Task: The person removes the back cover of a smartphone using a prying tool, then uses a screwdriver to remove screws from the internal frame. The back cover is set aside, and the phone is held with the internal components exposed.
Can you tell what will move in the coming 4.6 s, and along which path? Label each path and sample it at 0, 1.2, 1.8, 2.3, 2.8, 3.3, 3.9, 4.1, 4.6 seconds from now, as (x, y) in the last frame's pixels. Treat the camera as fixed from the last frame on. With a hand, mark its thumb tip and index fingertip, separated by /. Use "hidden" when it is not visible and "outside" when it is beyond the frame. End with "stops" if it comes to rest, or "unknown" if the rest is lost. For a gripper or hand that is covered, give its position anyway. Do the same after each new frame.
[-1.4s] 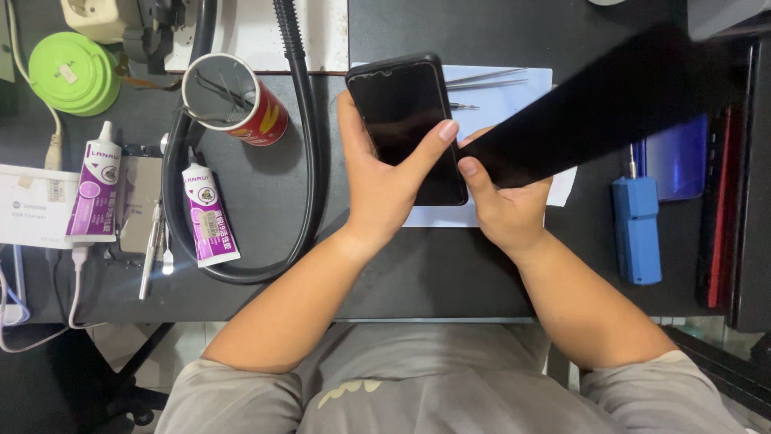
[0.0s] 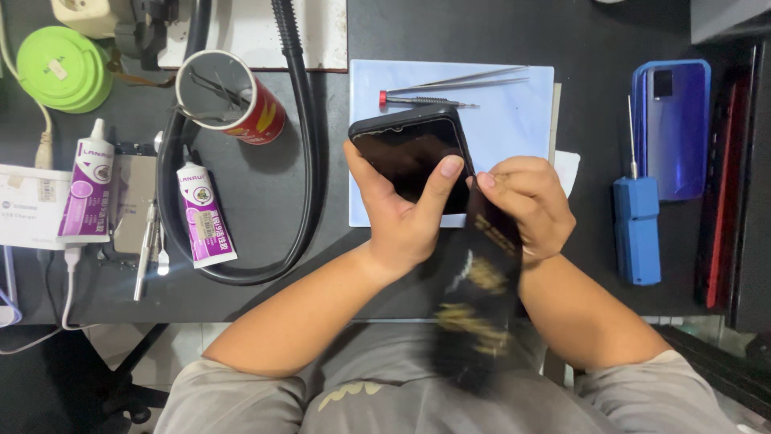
black smartphone: (416, 160) (445, 167) (450, 169) (451, 177) (454, 173) (467, 181) (459, 176) stops
black prying card with gold lettering: (477, 283) (571, 265) (555, 232) (647, 184) (645, 168) (650, 214) (639, 144) (634, 103) (634, 121)
left hand: (452, 166)/(399, 134) (486, 182)/(428, 140) (496, 185)/(431, 143) (490, 200)/(449, 122) (493, 199)/(446, 131) (507, 201)/(450, 151) (493, 206)/(456, 121) (495, 207)/(455, 130) (494, 204)/(455, 128)
right hand: (463, 191)/(479, 179) (497, 157)/(510, 160) (502, 153)/(514, 160) (515, 178)/(552, 169) (510, 172)/(553, 158) (525, 164)/(548, 165) (513, 167)/(534, 168) (529, 177)/(537, 158) (522, 173)/(536, 161)

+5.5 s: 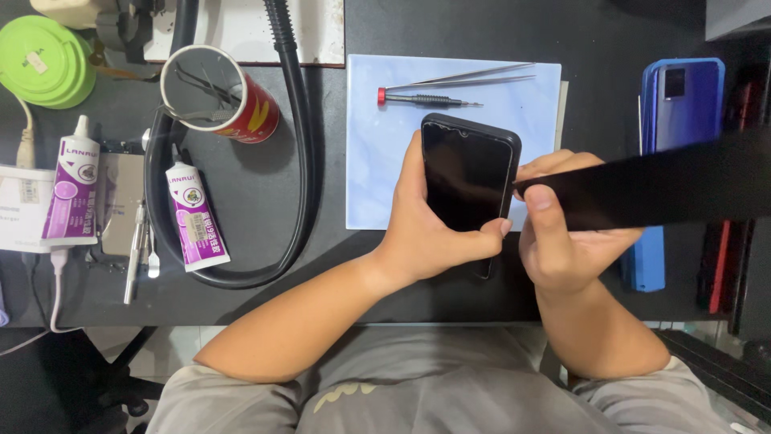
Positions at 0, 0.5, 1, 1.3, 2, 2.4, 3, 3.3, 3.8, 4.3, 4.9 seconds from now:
black smartphone: (467, 186) (465, 181) (469, 183) (469, 184) (477, 186) (476, 176) (478, 176) (487, 193) (476, 234) (477, 235) (475, 172)
black prying card with gold lettering: (657, 187) (652, 188) (652, 211) (604, 262) (541, 307) (569, 254) (634, 219) (654, 90) (589, 98) (590, 96) (593, 89)
left hand: (502, 225)/(466, 146) (500, 216)/(459, 145) (505, 218)/(457, 153) (511, 212)/(455, 156) (513, 221)/(465, 154) (497, 205)/(453, 154) (483, 209)/(450, 159) (492, 244)/(471, 174) (489, 265)/(514, 195) (488, 267)/(513, 205) (474, 218)/(443, 157)
right hand: (535, 184)/(565, 174) (524, 184)/(557, 173) (528, 181)/(565, 175) (525, 172)/(540, 180) (526, 166)/(551, 174) (519, 173)/(543, 158) (530, 152)/(550, 149) (559, 175)/(581, 140) (543, 165)/(566, 141) (548, 168)/(570, 115) (532, 156)/(549, 139)

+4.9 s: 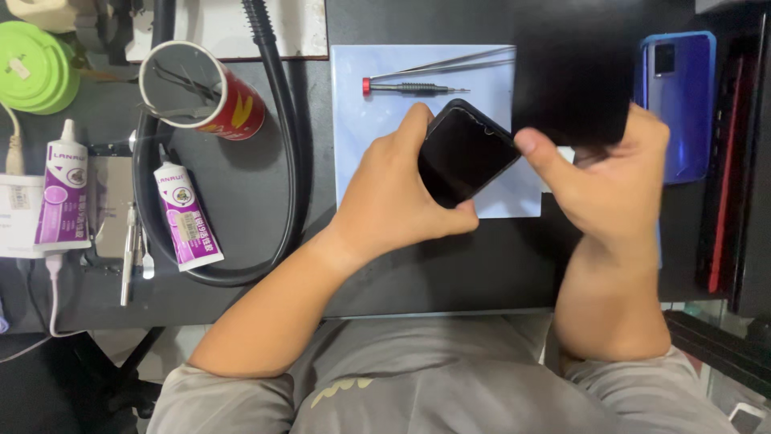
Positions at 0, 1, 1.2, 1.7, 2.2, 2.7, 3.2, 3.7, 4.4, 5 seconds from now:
black smartphone: (464, 159) (466, 170) (466, 169) (468, 168) (484, 190) (417, 149) (440, 155) (443, 164) (396, 126) (376, 126)
black prying card with gold lettering: (576, 66) (635, 173) (589, 227) (620, 114) (612, 55) (557, 45) (506, 41) stops
left hand: (465, 205)/(431, 145) (453, 196)/(437, 149) (453, 199)/(438, 149) (456, 202)/(438, 147) (471, 222)/(457, 162) (438, 165)/(416, 95) (467, 182)/(441, 112) (472, 178)/(453, 109) (428, 123)/(391, 86) (383, 99)/(373, 84)
right hand: (519, 139)/(536, 120) (493, 141)/(505, 138) (496, 147)/(513, 145) (505, 130)/(519, 130) (521, 135)/(525, 121) (522, 103)/(544, 122) (537, 131)/(511, 82) (508, 126)/(477, 97) (429, 171)/(421, 123) (406, 224)/(410, 125)

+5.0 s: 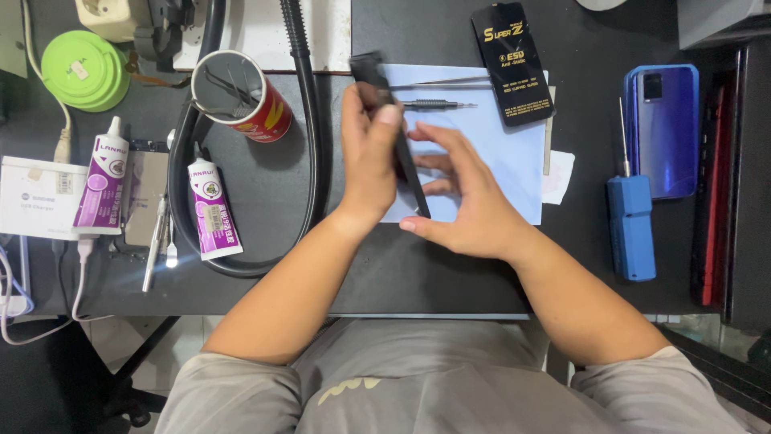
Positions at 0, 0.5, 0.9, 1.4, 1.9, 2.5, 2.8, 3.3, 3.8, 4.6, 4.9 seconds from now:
black smartphone: (392, 135) (430, 123) (437, 115) (449, 115) (441, 114) (441, 147) (430, 133) (425, 117) (386, 127) (407, 137) (423, 147)
left hand: (400, 110)/(390, 98) (418, 132)/(414, 63) (452, 168)/(428, 69) (457, 181)/(441, 76) (453, 176)/(418, 51) (438, 209)/(464, 88) (469, 191)/(458, 74) (373, 100)/(334, 73) (431, 119)/(339, 47) (448, 140)/(382, 45) (447, 161)/(424, 60)
right hand: (415, 225)/(423, 134) (458, 192)/(439, 117) (453, 184)/(445, 108) (434, 188)/(451, 109) (444, 211)/(463, 106) (522, 166)/(480, 131) (510, 144)/(479, 110) (500, 164)/(483, 123) (449, 204)/(435, 156) (449, 201)/(433, 147) (464, 181)/(445, 135)

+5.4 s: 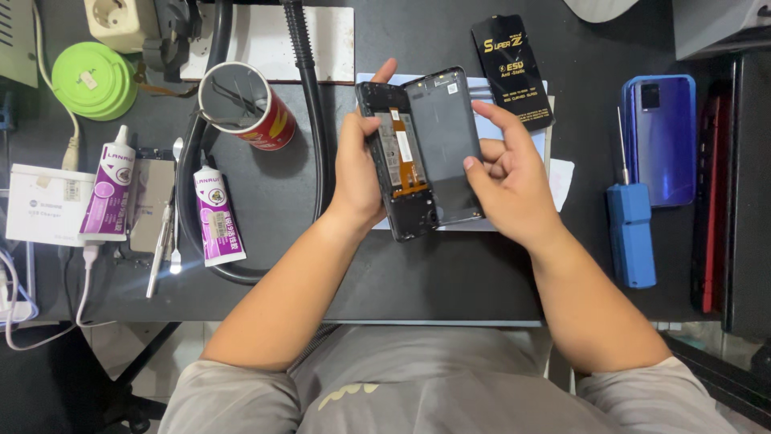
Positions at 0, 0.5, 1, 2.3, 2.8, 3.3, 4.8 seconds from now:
black smartphone: (398, 159) (401, 158) (403, 161) (418, 197) (420, 194) (421, 193) (412, 158)
black phone back cover: (448, 147) (458, 141) (467, 140) (499, 218) (507, 222) (507, 222) (558, 66)
left hand: (373, 115)/(397, 61) (364, 116)/(401, 64) (367, 116)/(408, 61) (420, 177)/(449, 115) (423, 182)/(452, 123) (422, 176)/(447, 120) (429, 120)/(407, 93)
right hand: (467, 164)/(475, 106) (479, 155)/(488, 99) (491, 149)/(496, 99) (586, 186)/(557, 181) (613, 173)/(562, 191) (611, 181)/(562, 188) (462, 145)/(469, 115)

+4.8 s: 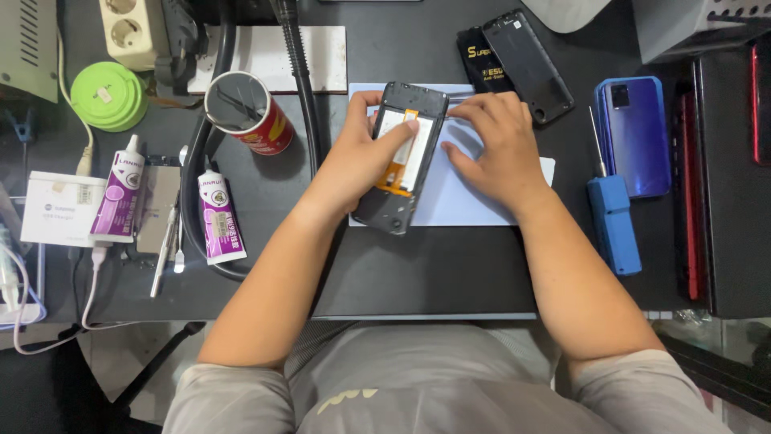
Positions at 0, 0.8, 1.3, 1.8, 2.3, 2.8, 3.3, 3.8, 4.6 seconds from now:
black smartphone: (401, 157) (406, 178) (413, 173) (415, 169) stops
precision screwdriver with red cap: (412, 117) (412, 117) (412, 117) (412, 117) (412, 117) (412, 123) (433, 132) (511, 101) (487, 110)
left hand: (415, 122)/(396, 100) (418, 209)/(435, 138) (427, 211)/(435, 143) (408, 199)/(416, 139) (392, 137)/(391, 109) (384, 124)/(384, 114) (429, 157)/(435, 141) (417, 201)/(425, 129) (411, 200)/(417, 145)
right hand: (449, 147)/(454, 118) (464, 129)/(472, 108) (447, 209)/(440, 149) (452, 200)/(448, 141) (453, 201)/(445, 143) (444, 189)/(447, 131) (446, 148)/(455, 123) (481, 113)/(533, 74) (465, 126)/(509, 90)

